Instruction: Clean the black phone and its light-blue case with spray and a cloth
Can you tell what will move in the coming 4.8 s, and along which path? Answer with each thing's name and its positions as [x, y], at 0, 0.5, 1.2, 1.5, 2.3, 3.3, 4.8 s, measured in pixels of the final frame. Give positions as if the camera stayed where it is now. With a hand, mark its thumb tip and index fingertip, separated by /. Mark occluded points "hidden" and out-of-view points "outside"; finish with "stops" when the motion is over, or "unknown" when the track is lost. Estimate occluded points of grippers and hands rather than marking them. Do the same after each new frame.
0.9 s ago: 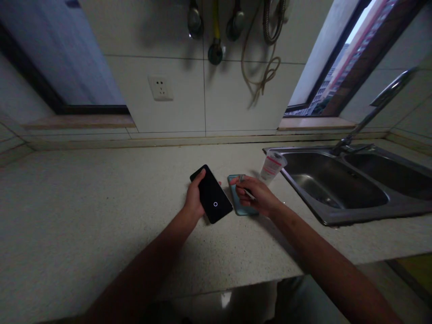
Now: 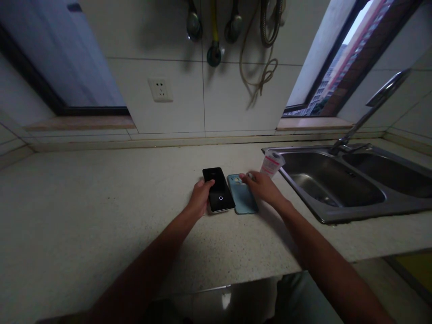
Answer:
light-blue phone case: [242, 193] [243, 194] [229, 193] [226, 194] [225, 193] [224, 190] [221, 186]
small grey cloth: [250, 176] [252, 185] [242, 185] [239, 187] [238, 188] [239, 185] [239, 191]
left hand: [216, 181]/[216, 180] [221, 188]/[220, 188] [217, 179]/[214, 184] [213, 179]/[212, 183] [210, 180]/[211, 177] [214, 176]/[215, 173] [217, 176]/[216, 175]
right hand: [240, 176]/[246, 186] [249, 190]/[252, 194] [232, 189]/[241, 190] [229, 190]/[238, 193] [227, 191]/[235, 192] [230, 187]/[233, 187] [228, 204]/[229, 205]

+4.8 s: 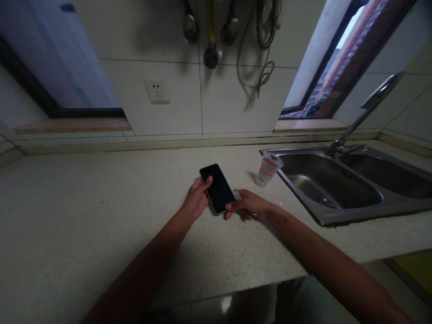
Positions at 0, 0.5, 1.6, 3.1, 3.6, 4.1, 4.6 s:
black-screened phone with white back: [218, 188] [221, 181] [217, 194] [217, 204] stops
light-blue phone case: [219, 190] [222, 183] [218, 196] [218, 206] stops
small grey cloth: [237, 194] [239, 190] [237, 193] hidden hidden [246, 185] [247, 185]
left hand: [215, 179]/[214, 178] [226, 193]/[222, 186] [215, 181]/[208, 179] [211, 186]/[202, 191] [212, 187]/[202, 191] [193, 182]/[190, 189] [192, 187]/[191, 193]
right hand: [226, 208]/[227, 209] [227, 199]/[227, 200] [227, 197]/[240, 202] [229, 208]/[229, 210] [233, 208]/[230, 210] [243, 180]/[245, 175] [232, 221]/[244, 219]

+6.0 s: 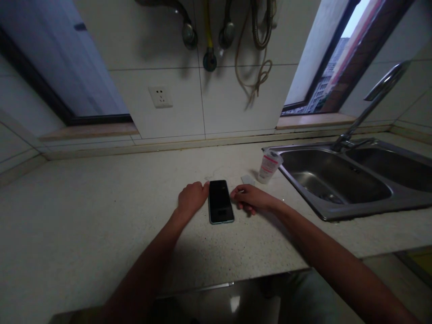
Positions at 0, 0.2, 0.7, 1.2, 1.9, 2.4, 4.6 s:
black-screened phone with white back: [220, 202] [220, 201] [221, 200] [215, 193] [212, 189] [214, 191] [212, 182]
light-blue phone case: [220, 203] [220, 203] [220, 202] [216, 195] [212, 191] [214, 193] [213, 180]
left hand: [208, 182]/[203, 194] [214, 185]/[209, 198] [216, 182]/[213, 196] [210, 180]/[211, 185] [206, 176]/[207, 182] [205, 175]/[208, 184] [222, 203]/[219, 180]
right hand: [229, 198]/[232, 198] [229, 198]/[231, 200] [230, 194]/[233, 198] [230, 194]/[227, 195] [224, 211]/[224, 204] [226, 213]/[220, 204] [225, 207]/[216, 186]

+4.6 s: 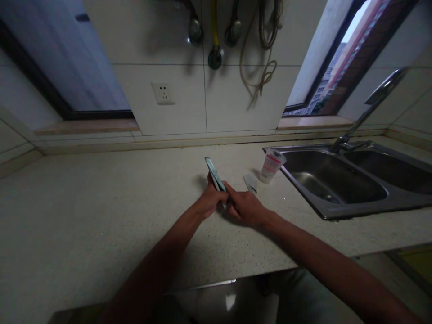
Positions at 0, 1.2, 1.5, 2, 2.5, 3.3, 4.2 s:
black-screened phone with white back: [215, 180] [213, 168] [208, 181] [201, 183] [200, 187] [198, 191] [197, 193]
light-blue phone case: [217, 178] [235, 167] [231, 181] [229, 192] [229, 194] [228, 193] [228, 197]
left hand: [226, 201]/[222, 178] [215, 171]/[212, 177] [212, 176]/[203, 177] [202, 181]/[194, 179] [201, 184]/[193, 181] [203, 187]/[190, 189] [202, 187]/[189, 188]
right hand: [228, 206]/[220, 184] [245, 178]/[242, 175] [239, 185]/[242, 177] [238, 195]/[235, 184] [235, 197]/[232, 185] [233, 196]/[234, 187] [233, 195]/[235, 193]

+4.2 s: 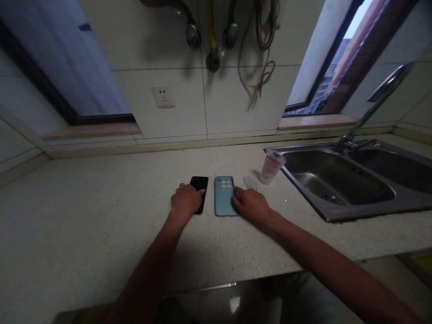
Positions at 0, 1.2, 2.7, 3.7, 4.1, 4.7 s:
translucent cleaner tube with pink label: [271, 167] [272, 166] [242, 178] [240, 177] [241, 177] [248, 172]
left hand: [202, 189]/[189, 190] [231, 201]/[234, 193] [228, 186]/[228, 188] [225, 184]/[225, 182] [224, 184]/[225, 179] [228, 183]/[227, 173]
right hand: [233, 197]/[236, 194] [267, 162]/[273, 157] [253, 172]/[246, 171] [253, 171]/[246, 171] [252, 171]/[247, 170] [262, 162]/[259, 162]

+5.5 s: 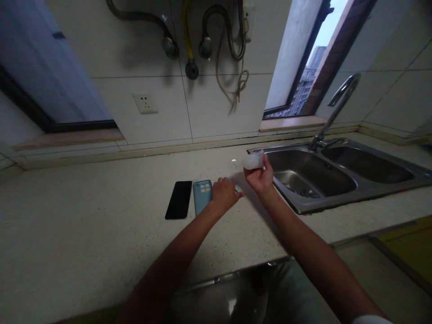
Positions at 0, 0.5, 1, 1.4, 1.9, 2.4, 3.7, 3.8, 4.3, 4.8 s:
small grey cloth: [238, 189] [234, 185] [236, 182] [218, 191] [216, 193] [212, 190] [210, 198] [211, 199] [217, 202] [212, 194]
translucent cleaner tube with pink label: [253, 161] [255, 162] [254, 162] [254, 161] [230, 176] [230, 180] [246, 167] [239, 171] [233, 176] [262, 161]
left hand: [242, 192]/[233, 189] [235, 185]/[233, 186] [237, 181]/[237, 184] [210, 180]/[218, 178] [213, 181]/[218, 178] [205, 178]/[216, 178] [215, 183]/[218, 182] [216, 184]/[219, 182] [219, 184]/[222, 185] [211, 178]/[217, 178]
right hand: [264, 155]/[258, 155] [266, 156]/[260, 156] [264, 156]/[259, 155] [259, 153]/[257, 154] [223, 182]/[230, 170] [221, 191]/[226, 175] [237, 166]/[243, 161] [229, 174]/[236, 165] [223, 181]/[229, 170] [252, 159]/[261, 156]

